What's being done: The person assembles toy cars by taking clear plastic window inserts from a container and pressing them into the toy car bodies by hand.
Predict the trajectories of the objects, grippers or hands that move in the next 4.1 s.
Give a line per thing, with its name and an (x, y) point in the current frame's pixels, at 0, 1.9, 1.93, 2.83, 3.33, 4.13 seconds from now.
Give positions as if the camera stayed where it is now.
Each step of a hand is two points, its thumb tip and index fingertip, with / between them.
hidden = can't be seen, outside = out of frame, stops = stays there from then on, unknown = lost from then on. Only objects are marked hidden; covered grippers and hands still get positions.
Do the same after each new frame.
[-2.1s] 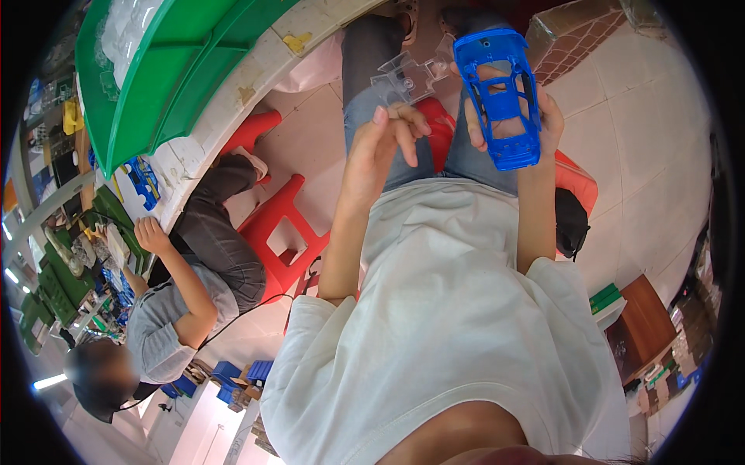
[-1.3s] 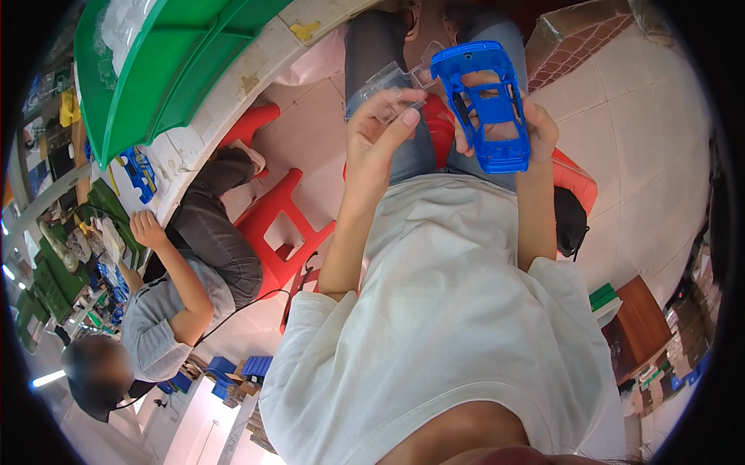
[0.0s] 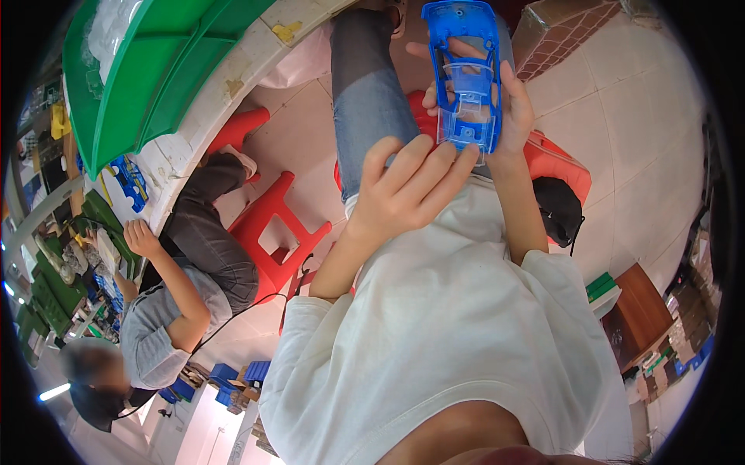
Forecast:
blue toy car body: (467, 79) (466, 81) (467, 81) (454, 78) (451, 81) (460, 81)
clear plastic window insert: (468, 107) (466, 98) (467, 98) (452, 98) (459, 92) (469, 93)
left hand: (442, 161)/(470, 153) (452, 154)/(472, 142) (453, 155)/(472, 143) (435, 147)/(451, 134) (463, 136)/(449, 106) (489, 146)/(464, 81)
right hand: (512, 61)/(442, 33) (515, 70)/(444, 43) (516, 71)/(444, 43) (502, 68)/(432, 42) (502, 73)/(426, 41) (509, 77)/(430, 40)

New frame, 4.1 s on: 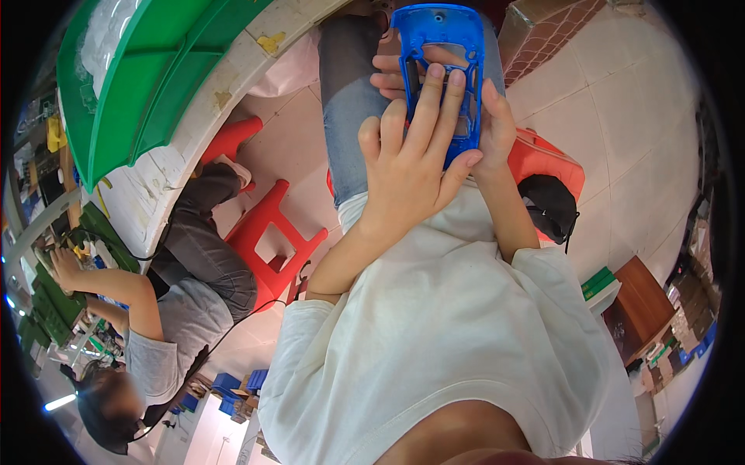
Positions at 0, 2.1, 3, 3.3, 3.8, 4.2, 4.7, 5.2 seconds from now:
blue toy car body: (442, 84) (408, 93) (385, 83) (379, 74) (376, 73) (369, 73) (377, 69) (382, 73)
clear plastic window insert: (453, 95) (410, 93) (393, 86) (389, 75) (383, 74) (378, 73) (383, 73) (389, 76)
left hand: (475, 147)/(447, 83) (397, 84)/(387, 67) (375, 67)/(358, 62) (381, 74)/(362, 61) (404, 79)/(377, 57) (402, 79)/(373, 55) (390, 88)/(368, 45) (400, 86)/(375, 43)
right hand: (491, 77)/(412, 44) (417, 79)/(425, 73) (406, 102)/(406, 83) (415, 90)/(413, 86) (413, 87)/(419, 86) (410, 96)/(417, 87) (409, 84)/(410, 82) (411, 90)/(407, 75)

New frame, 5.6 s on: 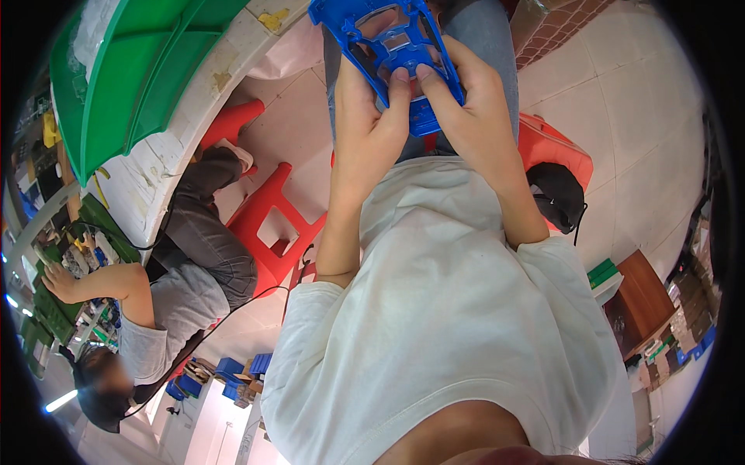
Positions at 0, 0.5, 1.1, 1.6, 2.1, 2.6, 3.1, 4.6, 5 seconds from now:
blue toy car body: (392, 53) (380, 61) (400, 68) (404, 68) (403, 70) (404, 71) (402, 73) (393, 72) (384, 77)
clear plastic window insert: (399, 56) (391, 65) (403, 71) (408, 72) (406, 75) (406, 76) (405, 77) (400, 83) (394, 82)
left hand: (407, 70)/(388, 22) (377, 59)/(364, 36) (394, 52)/(394, 47) (392, 55)/(395, 48) (387, 54)/(381, 54) (395, 54)/(380, 39) (391, 56)/(371, 37) (394, 58)/(389, 48) (388, 61)/(379, 47)
right hand: (425, 68)/(427, 71) (413, 75)/(419, 72) (410, 53)/(420, 51) (416, 61)/(420, 51) (414, 58)/(414, 46) (411, 59)/(406, 39) (410, 58)/(409, 40) (405, 62)/(403, 44) (403, 61)/(414, 61)

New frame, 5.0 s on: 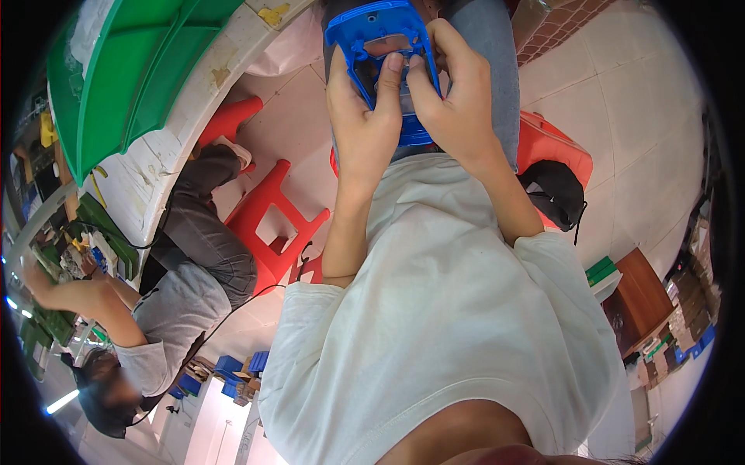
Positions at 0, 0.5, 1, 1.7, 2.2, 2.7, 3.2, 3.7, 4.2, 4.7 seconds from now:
blue toy car body: (391, 73) (392, 60) (392, 65) (390, 67) (385, 64) (385, 65) (384, 65) (387, 57) (418, 45) (432, 44)
clear plastic window insert: (402, 79) (396, 70) (395, 73) (394, 75) (388, 71) (389, 72) (391, 76) (393, 69) (408, 54) hidden
left hand: (396, 57)/(387, 43) (383, 59)/(382, 48) (381, 57)/(382, 52) (381, 55)/(381, 55) (373, 49)/(377, 56) (374, 49)/(375, 57) (386, 52)/(379, 58) (387, 44)/(382, 49) (383, 54)/(384, 43) (408, 56)/(407, 48)
right hand: (411, 58)/(423, 57) (398, 50)/(402, 33) (399, 56)/(402, 37) (400, 56)/(396, 30) (392, 52)/(405, 50) (399, 53)/(404, 41) (398, 53)/(404, 43) (395, 46)/(407, 43) (422, 35)/(424, 16) (421, 43)/(431, 27)

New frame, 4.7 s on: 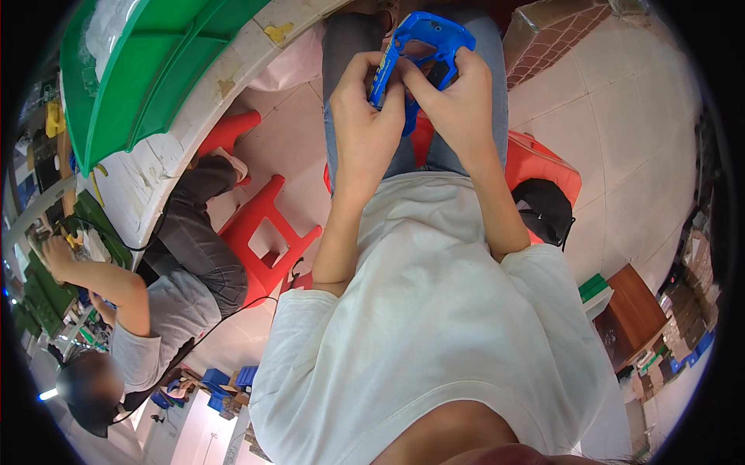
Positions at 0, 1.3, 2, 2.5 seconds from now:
blue toy car body: (417, 64) (391, 68) (379, 76) (379, 65)
left hand: (395, 76)/(394, 68) (385, 65)/(375, 63) (373, 61)/(375, 59) (381, 55)/(383, 49)
right hand: (407, 64)/(416, 48) (391, 63)/(400, 56) (393, 69)/(398, 65) (392, 59)/(396, 56)

